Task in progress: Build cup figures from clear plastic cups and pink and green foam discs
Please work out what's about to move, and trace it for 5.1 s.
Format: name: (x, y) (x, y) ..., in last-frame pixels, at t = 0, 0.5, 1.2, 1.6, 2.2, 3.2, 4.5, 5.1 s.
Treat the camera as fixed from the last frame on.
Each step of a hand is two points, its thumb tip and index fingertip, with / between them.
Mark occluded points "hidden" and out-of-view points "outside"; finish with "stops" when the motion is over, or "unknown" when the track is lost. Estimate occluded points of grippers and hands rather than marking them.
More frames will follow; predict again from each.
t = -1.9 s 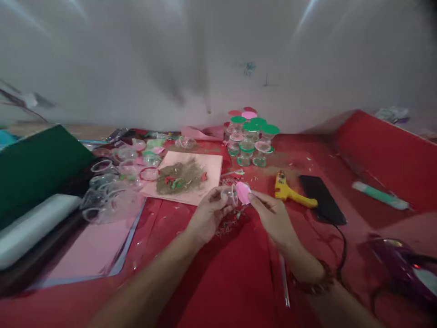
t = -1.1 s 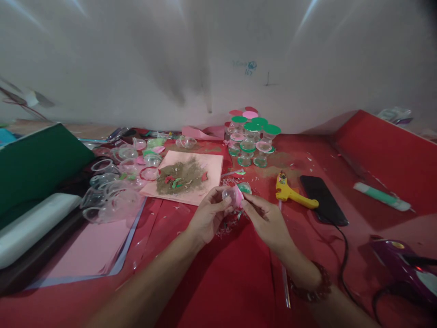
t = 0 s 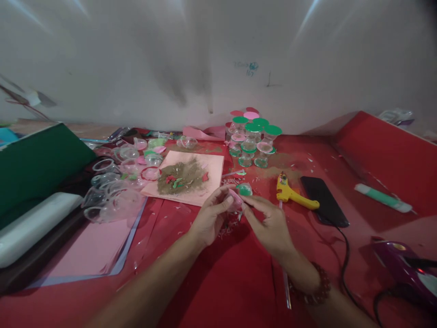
clear plastic cup: (232, 202) (240, 212) (243, 215) (238, 206) (240, 200) (242, 196) (239, 201) (238, 207)
pink foam disc: (236, 199) (240, 210) (243, 212) (238, 203) (240, 199) (242, 195) (239, 201) (238, 206)
left hand: (236, 198)/(235, 187) (237, 199)/(235, 203) (240, 211)/(241, 199) (233, 202)/(232, 192) (223, 189)/(223, 182) (233, 196)/(234, 201) (231, 198)/(234, 199) (237, 212)/(240, 191)
right hand: (244, 205)/(235, 197) (248, 201)/(241, 197) (249, 202)/(243, 197) (246, 202)/(242, 197) (250, 196)/(247, 198) (251, 195)/(251, 195) (247, 205)/(240, 202) (247, 206)/(239, 201)

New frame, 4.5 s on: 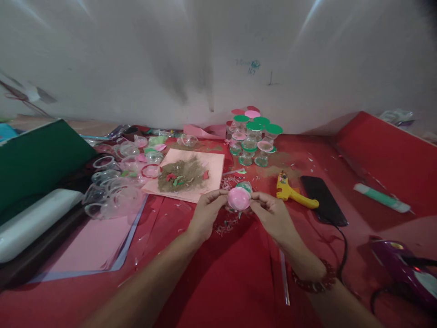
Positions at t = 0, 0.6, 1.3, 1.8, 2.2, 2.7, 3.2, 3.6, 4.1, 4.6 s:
left hand: (232, 197)/(235, 197) (238, 210)/(241, 189) (251, 218)/(251, 197) (247, 215)/(243, 196) (242, 208)/(237, 192) stops
right hand: (248, 203)/(241, 200) (247, 205)/(240, 199) (248, 202)/(244, 198) (248, 198)/(244, 196) (268, 187)/(267, 189) (257, 191)/(255, 193) (267, 185)/(267, 201) (253, 194)/(250, 192) (254, 191)/(255, 198) (247, 196)/(244, 197)

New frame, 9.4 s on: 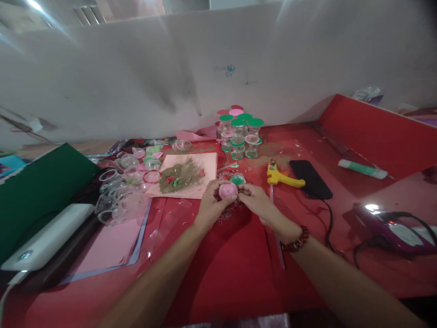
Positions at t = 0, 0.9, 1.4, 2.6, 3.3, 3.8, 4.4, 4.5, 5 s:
right hand: (236, 196)/(232, 192) (234, 199)/(233, 197) (236, 195)/(232, 192) (238, 189)/(235, 193) (238, 191)/(235, 190) (236, 194)/(232, 191) (239, 190)/(235, 191) (237, 194)/(233, 192) (241, 188)/(239, 188)

